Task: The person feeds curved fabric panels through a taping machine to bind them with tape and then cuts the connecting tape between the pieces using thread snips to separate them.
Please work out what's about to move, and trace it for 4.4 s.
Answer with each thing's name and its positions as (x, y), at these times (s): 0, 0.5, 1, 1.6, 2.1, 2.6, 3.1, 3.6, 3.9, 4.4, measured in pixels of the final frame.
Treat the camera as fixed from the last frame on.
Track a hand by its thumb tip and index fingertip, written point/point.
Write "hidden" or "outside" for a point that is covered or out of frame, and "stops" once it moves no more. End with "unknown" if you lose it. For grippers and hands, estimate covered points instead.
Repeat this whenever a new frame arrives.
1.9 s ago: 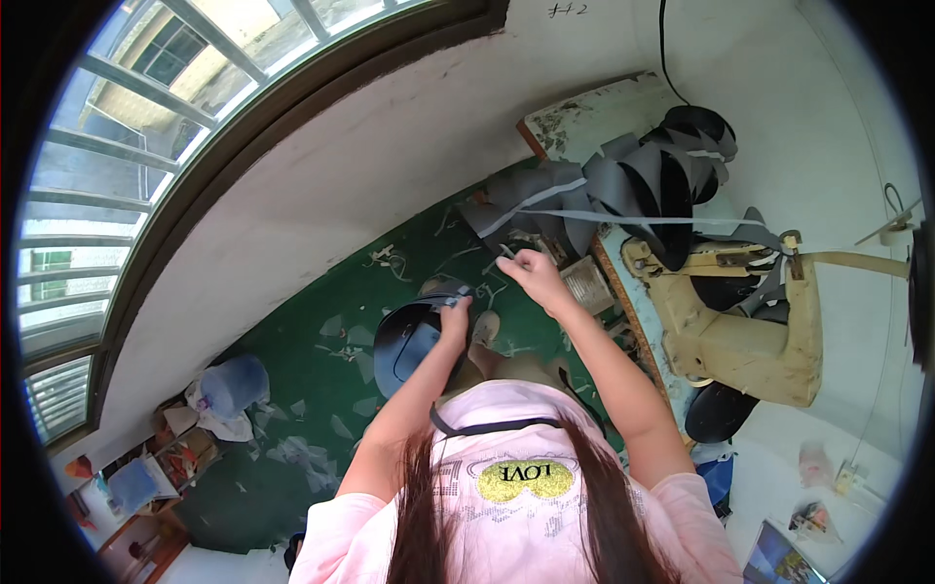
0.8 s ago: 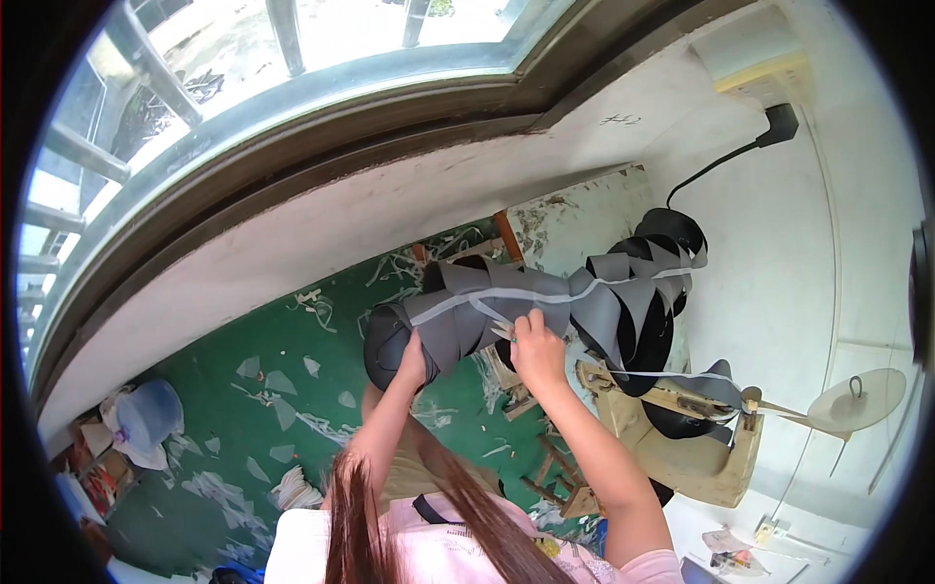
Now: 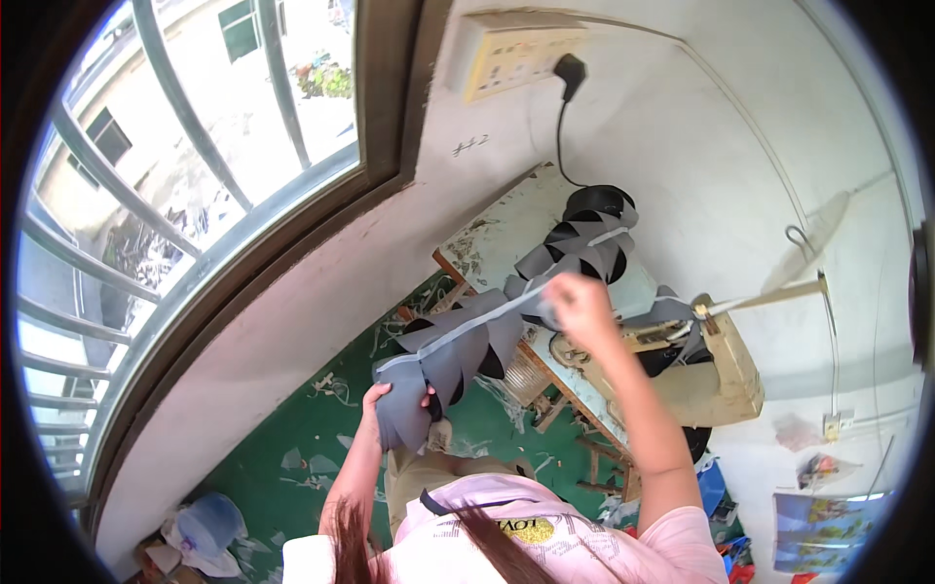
thread snips: (660, 388) (804, 418) (647, 423) (426, 388) (417, 381) (415, 388) (431, 349) (514, 383) (469, 326) (460, 347)
taped chain of gray panels: (511, 307) (552, 328) (518, 315) (499, 314) (501, 312) (503, 314) (519, 292) (519, 283) (514, 273) (529, 269)
thick stack of curved panels: (402, 409) (394, 422) (334, 434) (336, 455) (353, 463) (359, 459) (338, 466) (361, 369) (382, 370) (414, 390)
loose gray tape strip: (544, 299) (697, 335) (576, 308) stops
left hand: (384, 385)/(424, 389) (383, 397)/(413, 402) (389, 407)/(393, 402) (404, 419)/(400, 409) (416, 421)/(405, 408) (413, 431)/(399, 413) (388, 430)/(370, 423) (419, 345)/(411, 332) (427, 354)/(432, 342) (406, 353)/(442, 358)
right hand: (547, 292)/(550, 290) (807, 401)/(806, 398) (528, 400)/(530, 389) (427, 386)/(431, 400) (418, 379)/(425, 391) (411, 384)/(423, 396) (426, 355)/(432, 361) (503, 382)/(498, 390) (460, 325)/(465, 308) (462, 344)/(463, 334)

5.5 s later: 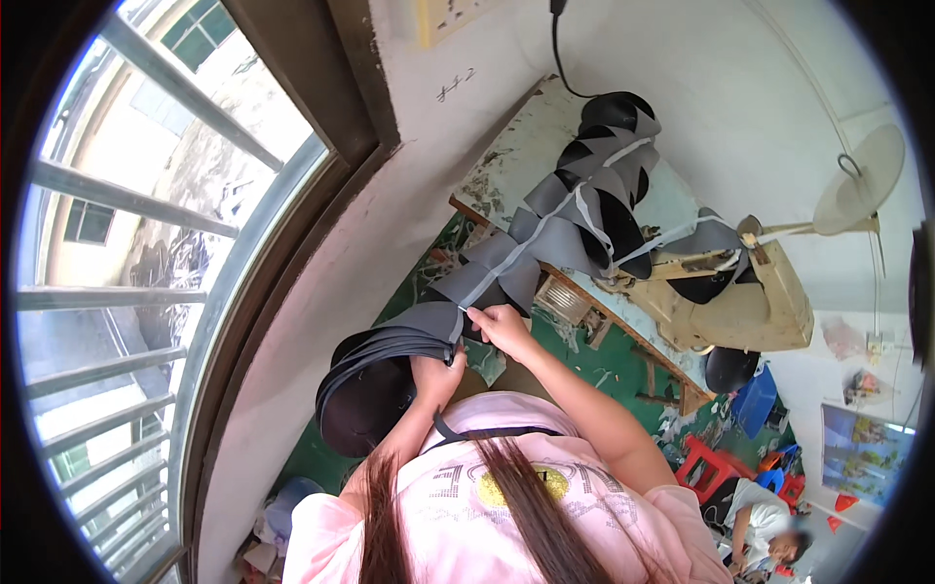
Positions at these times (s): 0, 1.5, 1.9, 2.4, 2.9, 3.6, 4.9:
thread snips: (466, 311) (552, 282) (536, 235) (523, 264) (520, 288) (508, 301) (484, 307)
taped chain of gray panels: (555, 226) (574, 207) (592, 195) (586, 206) (570, 209) (563, 217) (556, 216)
thick stack of curved panels: (377, 387) (423, 295) (500, 306) (478, 336) (392, 362) (397, 381) (407, 381)
left hand: (459, 350)/(448, 335) (471, 277)/(469, 273) (494, 276)/(518, 280) (495, 307)/(510, 306) (482, 327)/(473, 313) (484, 335)/(472, 323) (464, 354)/(450, 344)
right hand: (470, 311)/(476, 330) (539, 288)/(551, 286) (534, 238)/(542, 232) (523, 270)/(531, 255) (525, 288)/(526, 287) (506, 292)/(504, 306) (484, 307)/(492, 318)

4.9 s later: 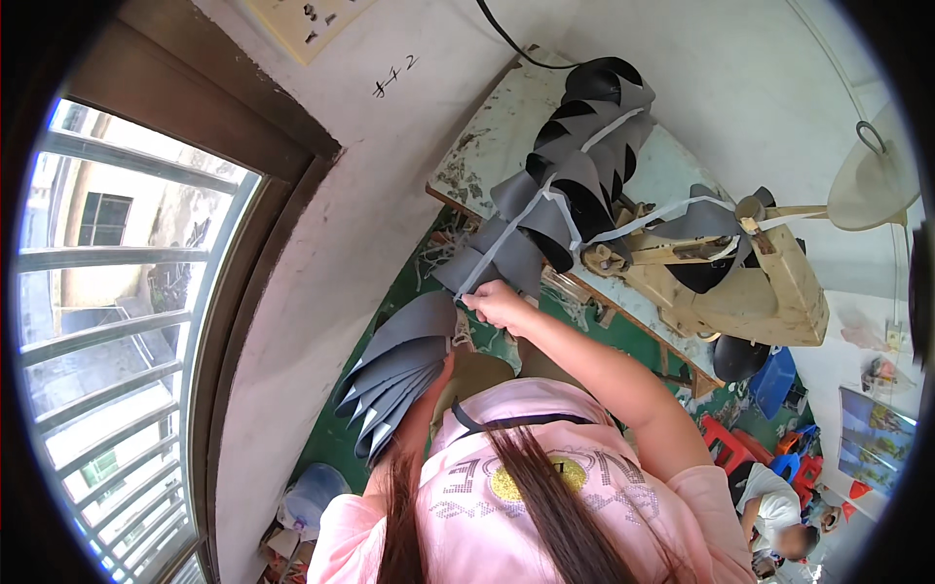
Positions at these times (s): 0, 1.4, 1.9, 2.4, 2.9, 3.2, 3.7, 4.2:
thread snips: (463, 299) (554, 248) (545, 285) (558, 363) hidden hidden hidden (530, 161)
taped chain of gray panels: (544, 197) (561, 166) (568, 169) (568, 169) (568, 169) (568, 169) (550, 170) (576, 162)
thick stack of curved panels: (397, 372) (448, 313) (420, 212) (464, 100) (470, 123) (475, 141) stops
left hand: (448, 347)/(434, 336) (489, 329)/(489, 300) (471, 135)/(475, 134) (533, 101)/(537, 109) (525, 123)/(516, 114) (473, 184)/(470, 180) (449, 205)/(471, 215) (531, 249)/(525, 234)
right hand: (463, 299)/(472, 310) (536, 266)/(543, 276) (538, 287)/(525, 291) (548, 368)/(540, 366) (544, 350)/(541, 350) (517, 336)/(514, 335) (522, 321)/(522, 320) (535, 175)/(550, 159)

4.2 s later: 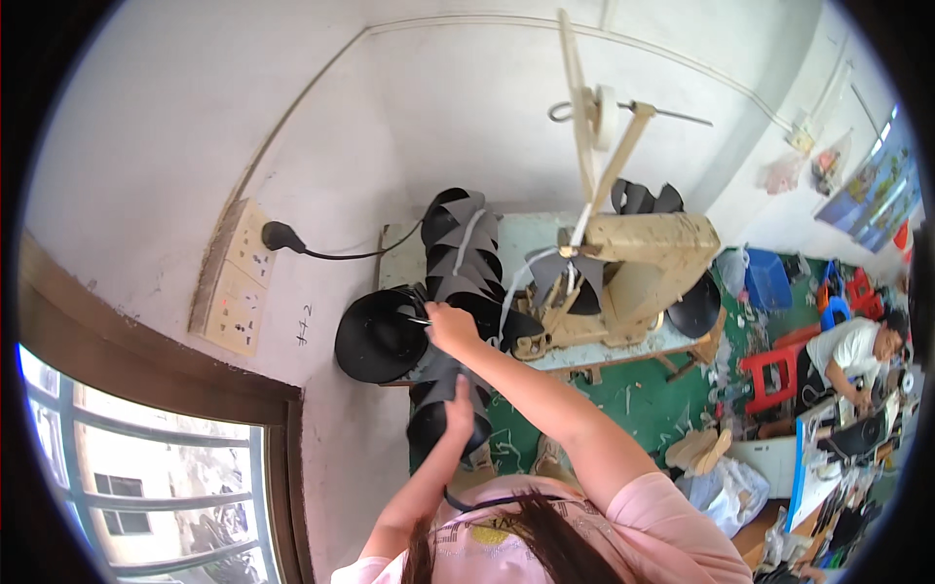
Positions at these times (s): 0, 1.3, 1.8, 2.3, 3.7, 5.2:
thread snips: (421, 321) hidden (532, 155) (515, 168) hidden (457, 543)
taped chain of gray panels: (460, 292) (488, 309) (505, 259) (497, 270) (457, 433) (478, 429)
left hand: (465, 378)/(458, 370) (451, 396)/(458, 396) (499, 337)/(507, 330) (506, 328)/(513, 326) (390, 548)/(396, 540) (420, 550)/(435, 544)
right hand: (430, 329)/(433, 310) (500, 231)/(510, 232) (527, 163)/(530, 165) (508, 174)/(514, 177) (392, 431)/(396, 428) (444, 535)/(458, 552)

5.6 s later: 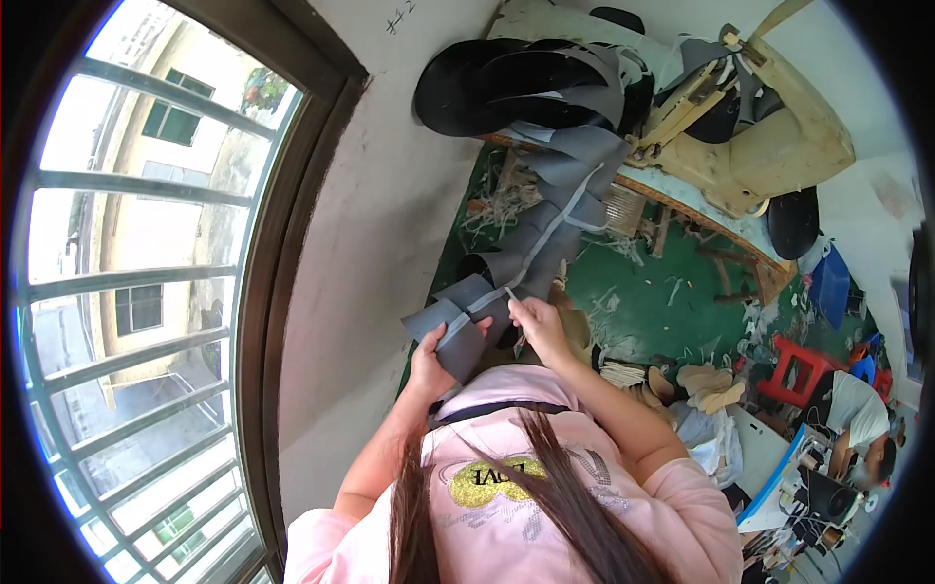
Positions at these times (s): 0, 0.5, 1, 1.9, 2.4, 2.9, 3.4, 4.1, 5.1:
thread snips: (513, 299) (528, 290) (507, 313) (475, 313) (466, 323) (473, 317) (529, 309) (506, 276) (509, 298)
taped chain of gray panels: (558, 212) (566, 198) (561, 203) (549, 213) (537, 217) (548, 215) (571, 219) (580, 208) (558, 216)
small stack of curved gray panels: (444, 336) (445, 324) (473, 327) (429, 343) (422, 343) (437, 344) (446, 338) (463, 322) (455, 322)
left hand: (444, 322)/(476, 320) (438, 307)/(472, 306) (486, 303)/(487, 294) (437, 327)/(465, 331) (432, 335)/(451, 335) (442, 342)/(461, 340) (447, 332)/(467, 329) (497, 325)/(491, 310) (450, 320)/(470, 315)
right hand: (513, 303)/(515, 321) (514, 297)/(518, 303) (499, 317)/(509, 319) (481, 315)/(488, 320) (473, 320)/(480, 341) (479, 315)/(483, 330) (513, 319)/(520, 324) (503, 275)/(515, 277) (504, 300)/(509, 290)

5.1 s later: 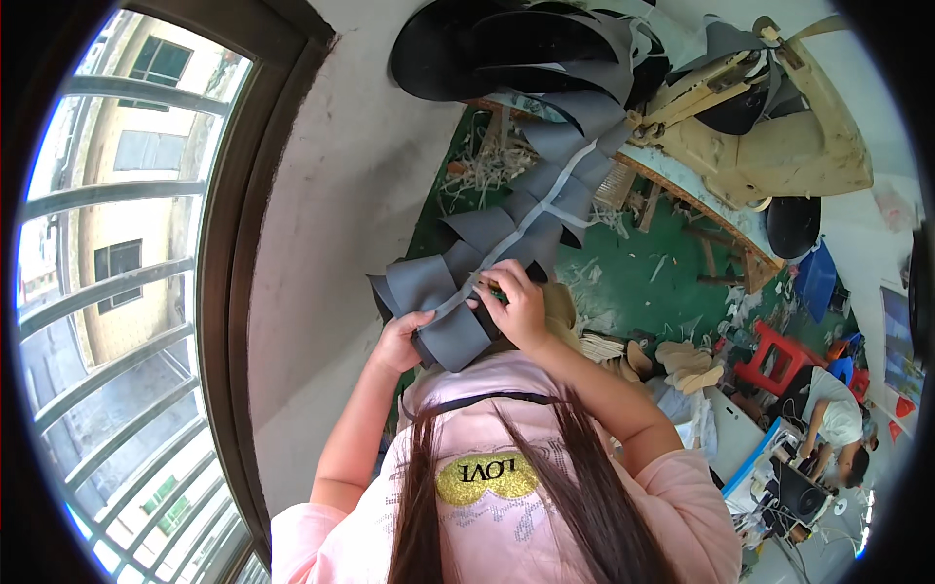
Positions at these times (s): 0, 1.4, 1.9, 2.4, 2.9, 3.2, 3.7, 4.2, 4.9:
thread snips: (489, 286) (459, 305) (506, 276) (567, 245) (539, 212) (485, 268) (560, 208) (547, 229) (523, 270)
taped chain of gray panels: (548, 197) (525, 200) (549, 201) (553, 196) (558, 178) (542, 170) (559, 177) (549, 153) (557, 160)
small stack of curved gray panels: (431, 310) (415, 315) (431, 319) (403, 328) (383, 324) (409, 292) (438, 288) (408, 290) (425, 305)
loose gray tape strip: (567, 216) (567, 216) (567, 216) (567, 216) (567, 216) (567, 216) (563, 202) (689, 124) (661, 111)
left hand: (426, 309)/(447, 301) (413, 321)/(433, 312) (423, 319)/(457, 308) (330, 360)/(391, 338) (361, 300)/(400, 295) (410, 248)/(459, 253) (448, 282)/(461, 277) (395, 277)/(419, 273) (410, 290)/(453, 277)
right hand: (485, 288)/(490, 277) (460, 296)/(467, 312) (491, 284)/(501, 285) (551, 259)/(551, 253) (521, 224)/(523, 227) (476, 275)/(486, 268) (554, 217)/(565, 208) (751, 162)/(758, 154) (517, 278)/(521, 255)

